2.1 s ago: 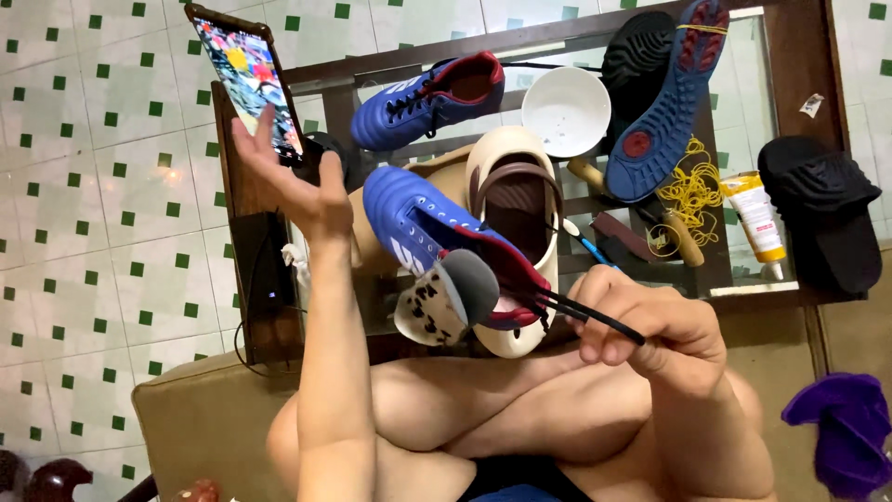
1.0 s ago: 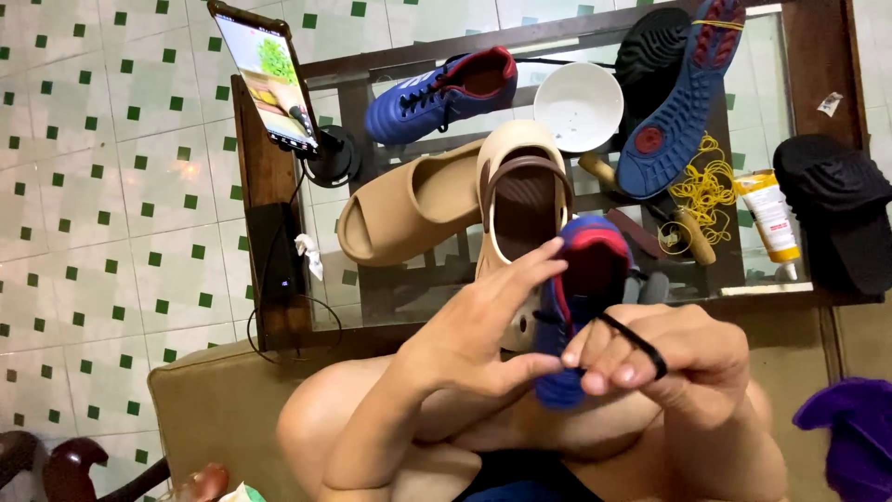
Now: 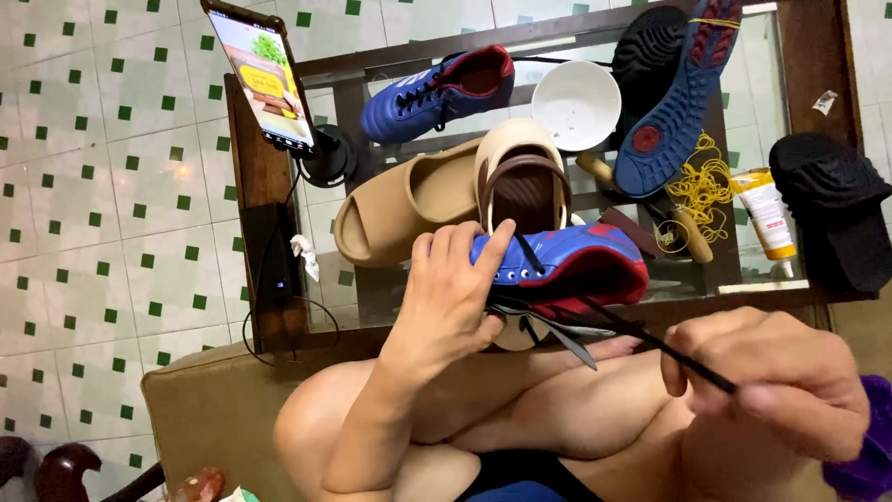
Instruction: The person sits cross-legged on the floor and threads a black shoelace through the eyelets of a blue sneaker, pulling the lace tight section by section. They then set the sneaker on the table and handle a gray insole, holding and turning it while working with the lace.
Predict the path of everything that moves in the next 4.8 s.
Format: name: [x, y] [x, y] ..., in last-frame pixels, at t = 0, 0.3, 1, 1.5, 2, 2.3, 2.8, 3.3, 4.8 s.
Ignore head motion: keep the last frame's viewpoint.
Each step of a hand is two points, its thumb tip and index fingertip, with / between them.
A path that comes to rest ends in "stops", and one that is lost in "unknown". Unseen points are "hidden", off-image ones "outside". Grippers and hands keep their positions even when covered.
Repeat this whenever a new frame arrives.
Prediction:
blue sneaker with red lining: [557, 272] [546, 276] [541, 269] [514, 276] [510, 250] [500, 253] [515, 254] [521, 247] [476, 227]
black shoelace: [655, 343] [668, 342] [623, 377] [531, 264] [589, 325] [636, 287] [567, 289] [592, 276] hidden
gray insole threaded with black lace: [544, 332] [543, 339] [534, 336] [556, 350] [547, 325] [536, 314] [513, 355] [522, 346] [522, 268]
left hand: [494, 311]/[507, 220] [503, 325]/[510, 221] [480, 261]/[481, 254] [502, 274]/[500, 279] [453, 262]/[456, 255] [447, 264]/[445, 258] [461, 271]/[458, 267] [461, 273]/[459, 266] [428, 241]/[425, 242]
right hand: [741, 400]/[699, 411] [746, 398]/[709, 423] [838, 473]/[795, 470] [567, 305]/[564, 280] [605, 343]/[615, 340] [703, 250]/[712, 238] [541, 359]/[532, 340] [552, 315]/[555, 310] unknown

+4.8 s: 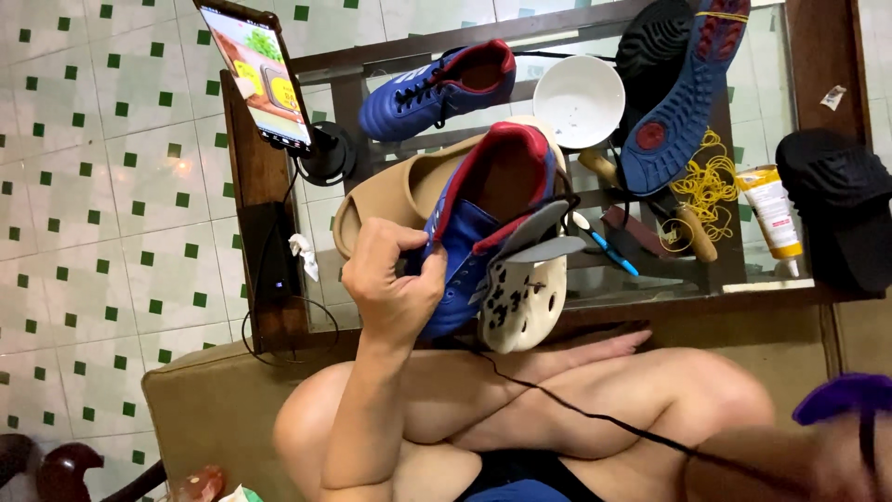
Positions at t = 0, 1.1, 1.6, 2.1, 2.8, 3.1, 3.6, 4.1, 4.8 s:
blue sneaker with red lining: [477, 223] [233, 177] [348, 232] [404, 252] [500, 250] [505, 246] [536, 248] [541, 246] [514, 246]
black shoelace: hidden hidden hidden [701, 168] [689, 220] stops
gray insole threaded with black lace: [523, 265] [304, 258] [400, 304] [443, 315] [516, 342] [519, 338] [538, 348] [532, 332] [540, 320]
left hand: [428, 238]/[426, 238] [204, 263]/[185, 289] [297, 256]/[277, 277] [352, 269]/[336, 269] [439, 262]/[444, 269] [437, 263]/[447, 268] [472, 280]/[480, 284] [497, 266]/[496, 253] [535, 300]/[537, 278]

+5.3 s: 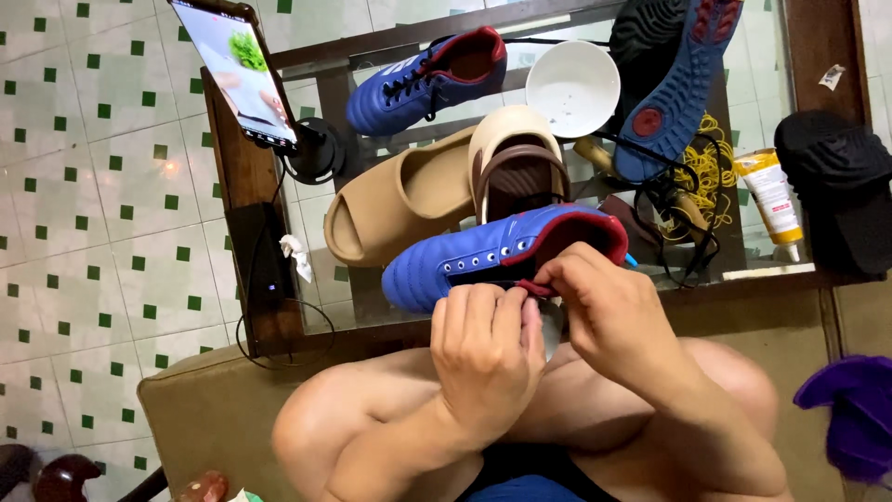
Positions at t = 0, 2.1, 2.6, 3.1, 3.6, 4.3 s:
blue sneaker with red lining: [502, 258] [526, 220] [650, 186] [814, 130] [741, 147] [739, 166]
gray insole threaded with black lace: [549, 328] hidden hidden [292, 470] [403, 369] [531, 303]
right hand: [563, 293]/[543, 281] [571, 235]/[575, 216] [712, 203]/[714, 183] [845, 163]/[846, 173] [754, 168]/[765, 164] [548, 296]/[531, 275]

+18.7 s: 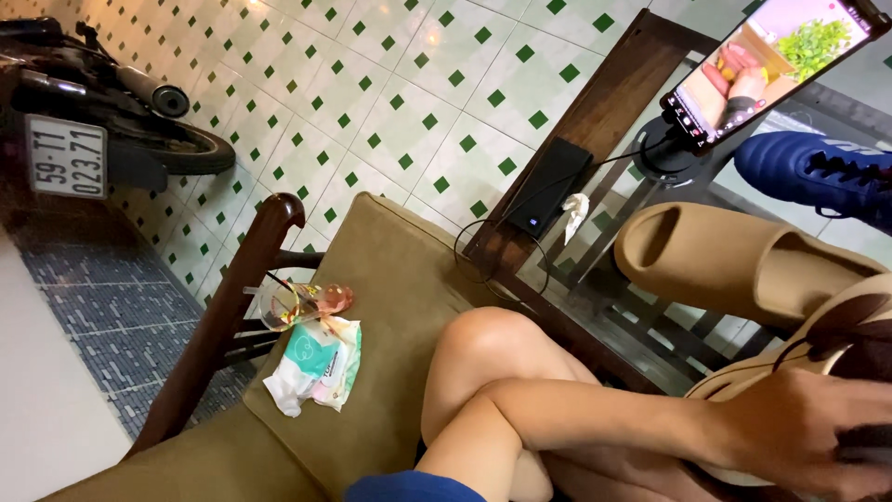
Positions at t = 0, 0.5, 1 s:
gray insole threaded with black lace: [864, 443] [871, 472] [878, 450]
left hand: outside/[882, 402] [889, 420]/outside [883, 459]/outside

